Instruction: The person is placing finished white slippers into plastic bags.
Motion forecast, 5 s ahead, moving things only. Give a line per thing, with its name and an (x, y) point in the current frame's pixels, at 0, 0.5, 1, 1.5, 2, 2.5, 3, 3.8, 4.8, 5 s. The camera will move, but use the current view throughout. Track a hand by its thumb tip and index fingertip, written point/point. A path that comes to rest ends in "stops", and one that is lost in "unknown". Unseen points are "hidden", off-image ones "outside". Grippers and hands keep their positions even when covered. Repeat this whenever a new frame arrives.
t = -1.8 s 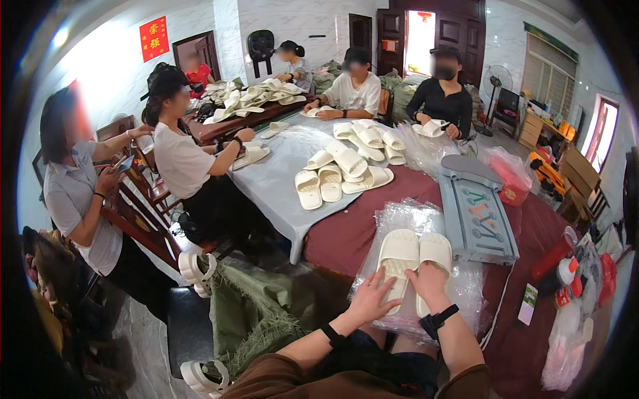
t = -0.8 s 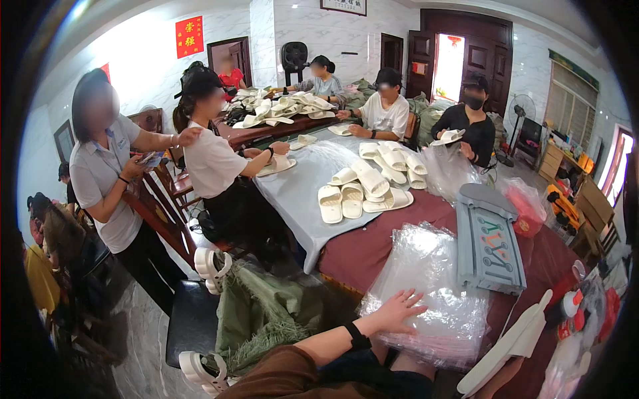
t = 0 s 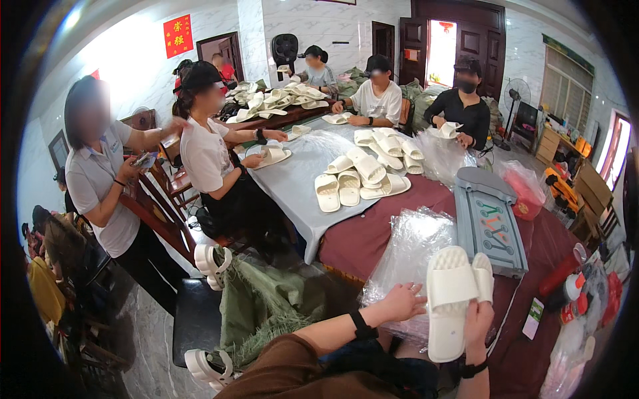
pair of white slippers: (456, 297) (446, 298) (446, 296) (434, 292) (425, 286) (427, 288) (436, 296) (488, 332) (474, 331) (462, 330)
clear plastic bag: (419, 274) (420, 274) (444, 272) (438, 271) (429, 269) (428, 270) (428, 272) (442, 275) (430, 265) (450, 265)
left hand: (422, 312)/(425, 299) (418, 318)/(423, 299) (407, 317)/(416, 302) (409, 317)/(418, 301) (413, 318)/(422, 300) (411, 320)/(419, 303) (410, 319)/(416, 305) (425, 295)/(429, 292) (426, 298)/(434, 282) (435, 298)/(447, 279)
right hand: (474, 301)/(473, 300) (460, 294)/(464, 304) (438, 303)/(449, 306) (430, 291)/(441, 291) (428, 289)/(435, 278) (436, 285)/(440, 285) (443, 295)/(446, 291) (501, 338)/(501, 325) (482, 344)/(486, 324) (448, 344)/(450, 328)

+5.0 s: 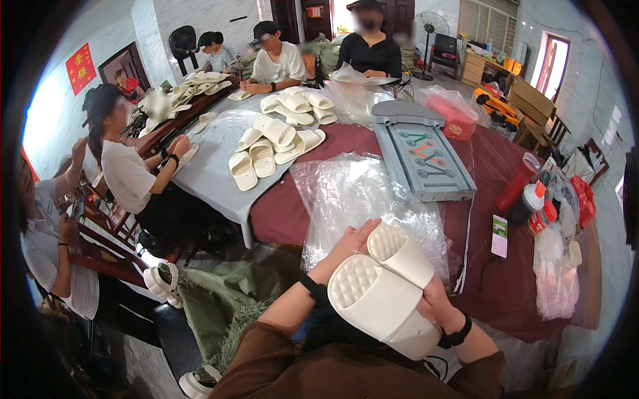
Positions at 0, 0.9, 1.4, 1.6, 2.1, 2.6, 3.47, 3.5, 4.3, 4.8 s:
pair of white slippers: (386, 291) (367, 231) (337, 217) (336, 220) (334, 220) (334, 220) (334, 220) (334, 220) (335, 238) (336, 223)
clear plastic bag: (357, 211) (363, 219) (347, 224) (350, 225) (346, 224) (350, 227) (350, 235) (350, 233) (346, 238) (361, 223)
left hand: (378, 244)/(383, 220) (385, 267)/(402, 248) (349, 281)/(347, 241) (333, 280)/(319, 248) (307, 280)/(305, 256) (306, 271)/(315, 259) (305, 258)/(302, 256) (305, 257)/(302, 256) (324, 257)/(327, 254) (330, 263)/(341, 255)
right hand: (408, 289)/(402, 272) (371, 239)/(378, 234) (347, 238)/(362, 212) (346, 270)/(354, 235) (355, 288)/(352, 269) (404, 256)/(396, 251) (396, 250)/(403, 244) (396, 249)/(404, 242) (390, 254)/(401, 242) (382, 257)/(381, 242)

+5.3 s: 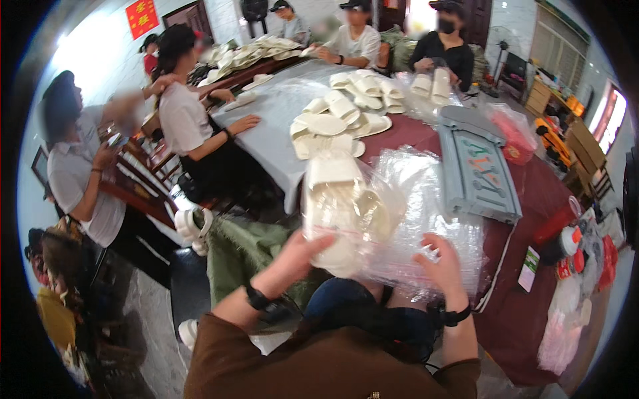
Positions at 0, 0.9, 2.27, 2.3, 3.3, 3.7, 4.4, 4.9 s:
pair of white slippers: (344, 211) (251, 276) hidden hidden hidden hidden hidden hidden
clear plastic bag: (351, 217) (255, 279) hidden hidden hidden hidden hidden hidden
pair of white slippers: (329, 138) (329, 138) (329, 138) (329, 138) (329, 138) (336, 139) (388, 131) (437, 228)
left hand: (331, 237)/(336, 225) (260, 268)/(256, 270) (288, 270)/(287, 268) (286, 270)/(285, 268) (336, 193)/(325, 172) (353, 158)/(337, 143) (382, 112)/(375, 85) (431, 240)/(444, 206)
right hand: (416, 257)/(425, 240) (431, 252)/(443, 240) (434, 254)/(446, 241) (433, 252)/(446, 239) (431, 252)/(443, 239) (434, 259)/(446, 247) (437, 256)/(449, 243) (443, 246)/(447, 222)

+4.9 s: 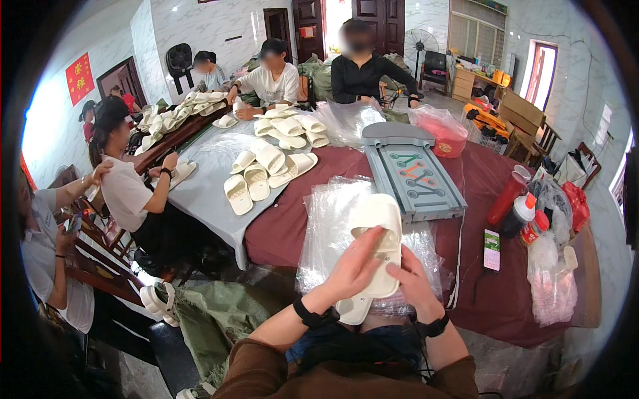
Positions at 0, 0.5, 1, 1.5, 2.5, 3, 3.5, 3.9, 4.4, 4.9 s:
pair of white slippers: (373, 254) (381, 265) (361, 243) (356, 246) (431, 272) (448, 288) (399, 298) (389, 302) (362, 258) (345, 237)
clear plastic bag: (364, 244) (364, 244) (364, 244) (364, 244) (360, 248) (326, 248) (352, 245) (349, 243) (354, 246) (352, 248)
left hand: (376, 264)/(378, 230) (360, 277)/(366, 250) (329, 241)/(324, 219) (337, 251)/(331, 228) (361, 285)/(365, 259) (347, 294)/(333, 263) (364, 276)/(362, 252) (355, 260)/(360, 248) (377, 288)/(388, 264) (337, 297)/(328, 263)
right hand: (390, 265)/(389, 241) (409, 266)/(406, 249) (391, 254)/(396, 234) (360, 253)/(368, 241) (441, 266)/(436, 262) (458, 286)/(455, 275) (420, 294)/(419, 282) (399, 300)/(403, 295) (365, 261)/(371, 257) (358, 280)/(358, 259)

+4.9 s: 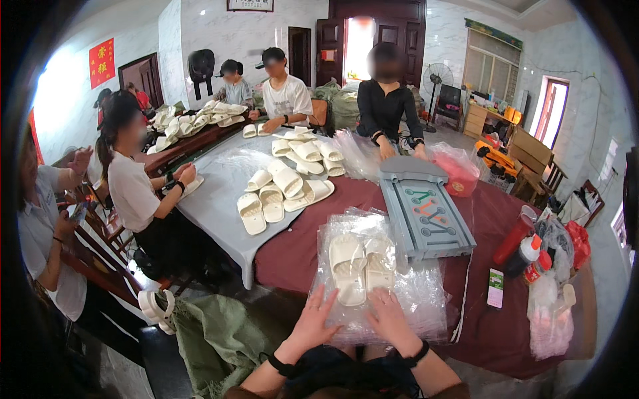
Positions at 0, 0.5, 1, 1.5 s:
left hand: (346, 326)/(341, 292) (320, 324)/(322, 306) (307, 320)/(302, 293) (324, 320)/(328, 313)
right hand: (367, 311)/(370, 291) (408, 298)/(419, 282) (426, 307)/(421, 292) (421, 315)/(417, 312)

